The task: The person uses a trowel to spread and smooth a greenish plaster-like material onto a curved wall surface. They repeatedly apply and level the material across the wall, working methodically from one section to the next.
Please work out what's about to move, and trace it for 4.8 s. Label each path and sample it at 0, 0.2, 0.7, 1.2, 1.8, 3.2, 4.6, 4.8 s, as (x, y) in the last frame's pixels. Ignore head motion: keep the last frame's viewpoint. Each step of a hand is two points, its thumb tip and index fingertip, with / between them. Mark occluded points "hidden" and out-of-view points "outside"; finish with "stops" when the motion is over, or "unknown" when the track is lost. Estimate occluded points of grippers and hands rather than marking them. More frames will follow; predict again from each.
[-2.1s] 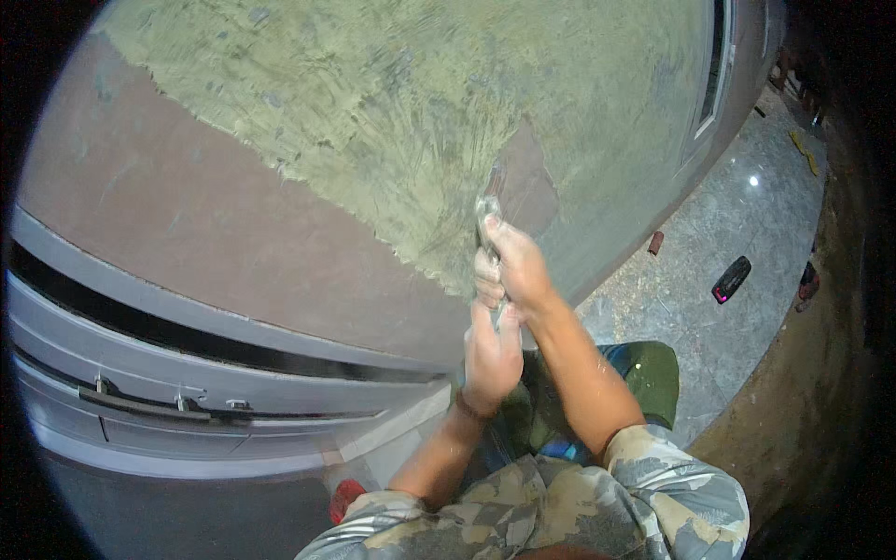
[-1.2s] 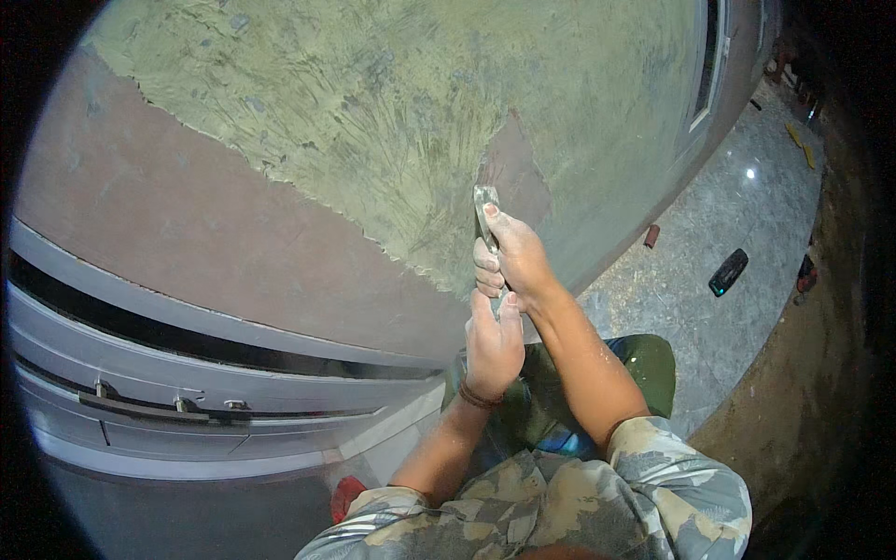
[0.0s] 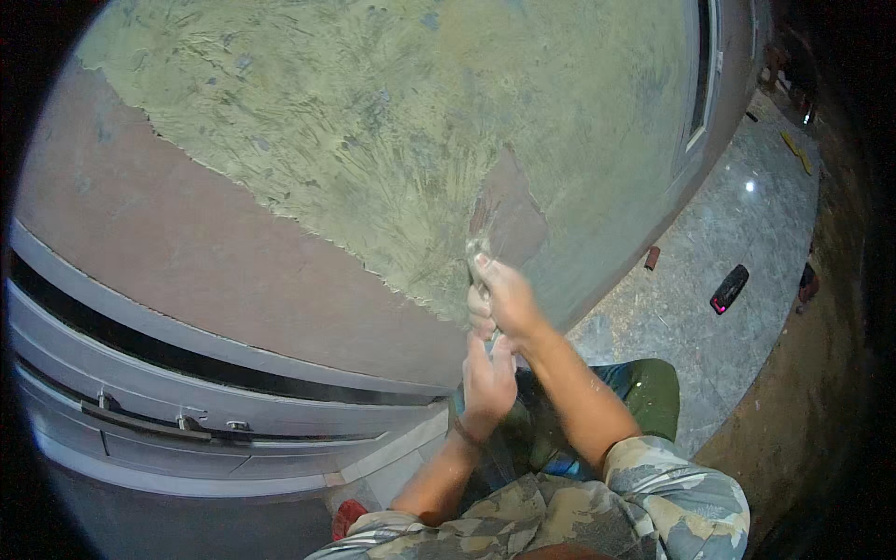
metal putty knife (trowel): (482, 280) (513, 217) (488, 287) (500, 258) (478, 307) (493, 284) (494, 276) (498, 270)
left hand: (504, 331)/(495, 311) (532, 287)/(519, 271) (513, 339)/(503, 324) (516, 323)/(508, 312) (504, 356)/(487, 333) (501, 343)/(495, 317) (507, 332)/(505, 317) (513, 325)/(508, 304)
right hand: (476, 249)/(473, 271) (517, 189)/(509, 215) (482, 261)/(483, 288) (502, 235)/(494, 256) (472, 285)/(470, 302) (495, 264)/(491, 287) (493, 256)/(489, 277) (498, 243)/(492, 266)

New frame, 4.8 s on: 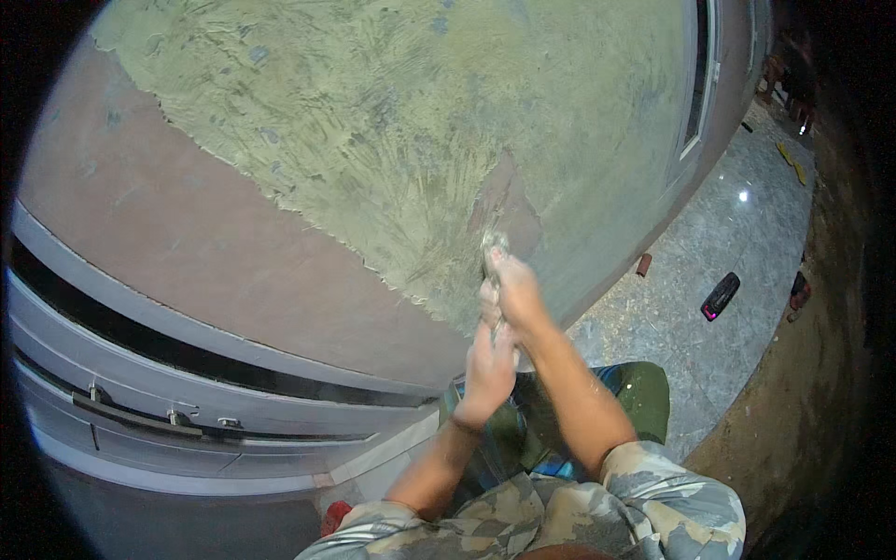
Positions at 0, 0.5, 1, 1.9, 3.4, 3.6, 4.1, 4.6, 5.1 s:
metal putty knife (trowel): (493, 272) (499, 254) (512, 229) (507, 256) (524, 227) (521, 240) (520, 235) (497, 283) (502, 257)
left hand: (506, 325)/(502, 305) (510, 312)/(505, 289) (526, 298)/(521, 278) (518, 312)/(510, 289) (532, 285)/(524, 266) (540, 305)/(532, 287) (543, 295)/(537, 282) (517, 335)/(510, 319) (519, 316)/(504, 284)
right hand: (493, 245)/(487, 267) (495, 232)/(489, 252) (512, 204)/(509, 228) (505, 231)/(502, 262) (521, 197)/(519, 228) (517, 219)/(517, 247) (516, 207)/(516, 236) (493, 260)/(491, 283) (498, 227)/(501, 254)

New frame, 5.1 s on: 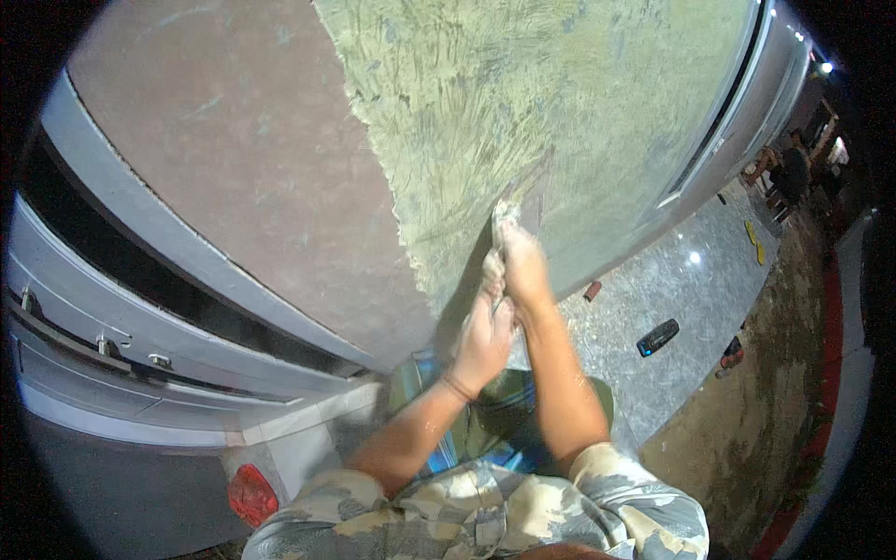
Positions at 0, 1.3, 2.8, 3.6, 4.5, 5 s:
metal putty knife (trowel): (501, 245) (521, 222) (505, 238) (530, 206) (555, 185) (489, 249)
left hand: (505, 304)/(494, 270) (518, 283)/(516, 274) (507, 300)/(508, 289) (527, 274)/(523, 263) (546, 263)/(536, 258) (493, 309)/(491, 297)
right hand: (506, 216)/(500, 242) (529, 197)/(519, 218) (512, 213)/(505, 238) (535, 185)/(525, 208) (557, 165)/(548, 188) (496, 225)/(488, 249)

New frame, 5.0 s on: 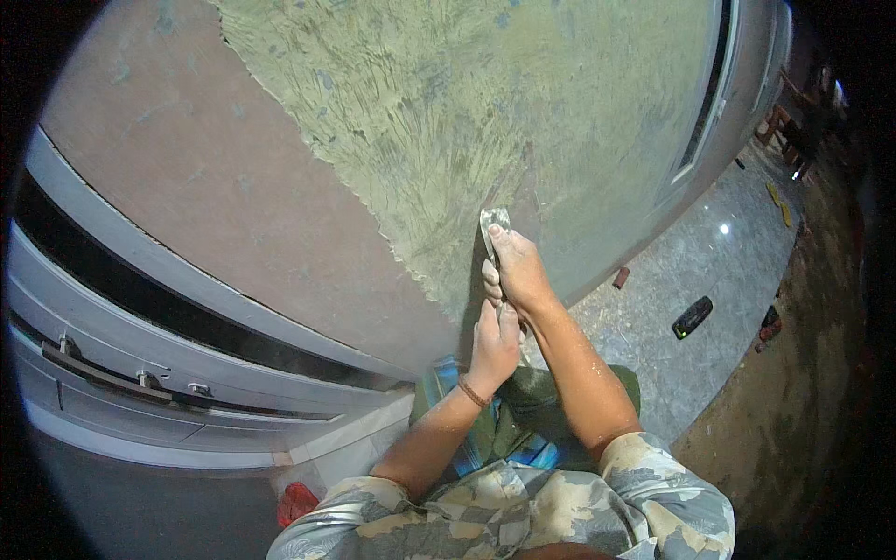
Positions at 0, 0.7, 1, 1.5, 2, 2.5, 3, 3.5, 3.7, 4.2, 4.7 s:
metal putty knife (trowel): (493, 252) (470, 282) (515, 205) (505, 234) (511, 225) (496, 242) (495, 246) (492, 248) (496, 240) (509, 219) (512, 223)
left hand: (505, 310)/(504, 298) (494, 318)/(489, 300) (519, 277)/(515, 263) (517, 296)/(513, 287) (520, 285)/(521, 271) (510, 304)/(509, 285) (513, 299)/(514, 289) (512, 301)/(508, 283) (514, 306)/(508, 288) (518, 288)/(521, 278) (527, 287)/(524, 276)
right hand: (493, 227)/(491, 252) (472, 252)/(470, 273) (515, 183)/(509, 210) (506, 211)/(502, 233) (509, 200)/(506, 226) (497, 224)/(493, 246) (495, 218)/(494, 243) (492, 220)/(492, 245) (492, 222)/(489, 247) (507, 203)/(499, 225) (506, 202)/(501, 225)

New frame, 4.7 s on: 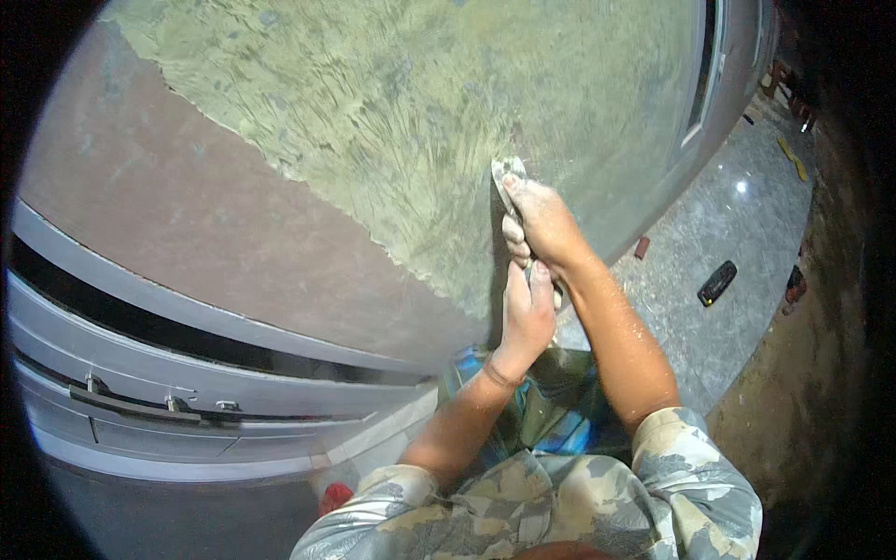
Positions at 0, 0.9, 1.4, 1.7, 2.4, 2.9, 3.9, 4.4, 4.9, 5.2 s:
metal putty knife (trowel): (515, 209) (489, 239) (505, 197) (480, 254) (520, 176) (527, 158) (558, 345) (561, 347) (505, 346) (500, 360)
left hand: (538, 274)/(535, 261) (518, 300)/(518, 288) (523, 267)/(525, 260) (512, 296)/(511, 278) (536, 247)/(533, 232) (543, 231)/(543, 223) (550, 363)/(557, 382) (557, 350)/(554, 352) (508, 341)/(511, 345) (501, 363)/(510, 356)
right hand: (505, 188)/(503, 212) (483, 215)/(486, 240) (501, 176)/(498, 205) (474, 224)/(472, 249) (517, 149)/(514, 177) (523, 137)/(523, 163) (545, 344)/(539, 346) (558, 355)/(567, 340) (528, 389)/(531, 368) (635, 359)/(637, 347)

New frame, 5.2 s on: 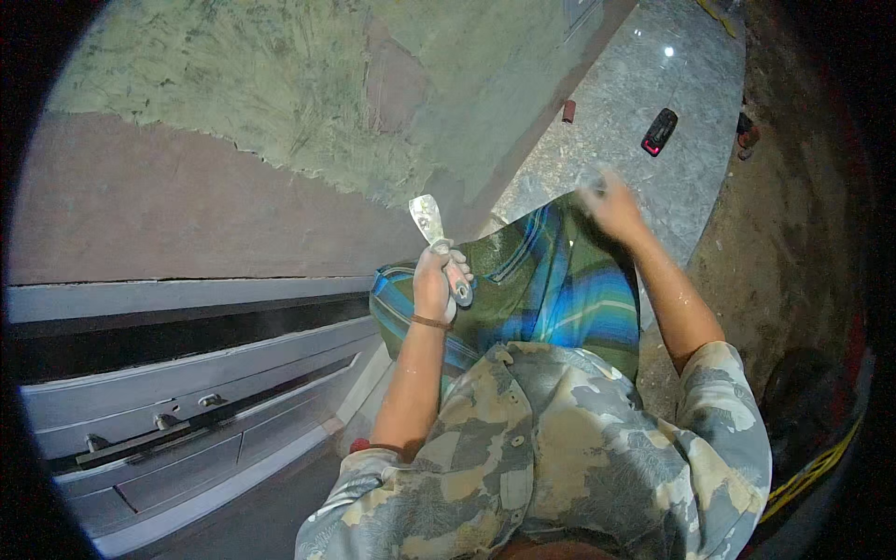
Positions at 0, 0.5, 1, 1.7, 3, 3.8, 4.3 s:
metal putty knife (trowel): (440, 248) (418, 205) (410, 189) (383, 173) (386, 178) (385, 149) (383, 133)
left hand: (441, 250)/(449, 241) (422, 243)/(430, 235) (412, 237)/(425, 223) (386, 225)/(393, 209) (427, 229)/(426, 217) (421, 207)/(428, 190) (410, 195)/(426, 178)
right hand: (580, 204)/(581, 194) (412, 208)/(428, 186) (395, 196)/(418, 159) (375, 184)/(381, 152) (367, 174)/(373, 142) (372, 149)/(375, 119) (371, 134)/(376, 101)

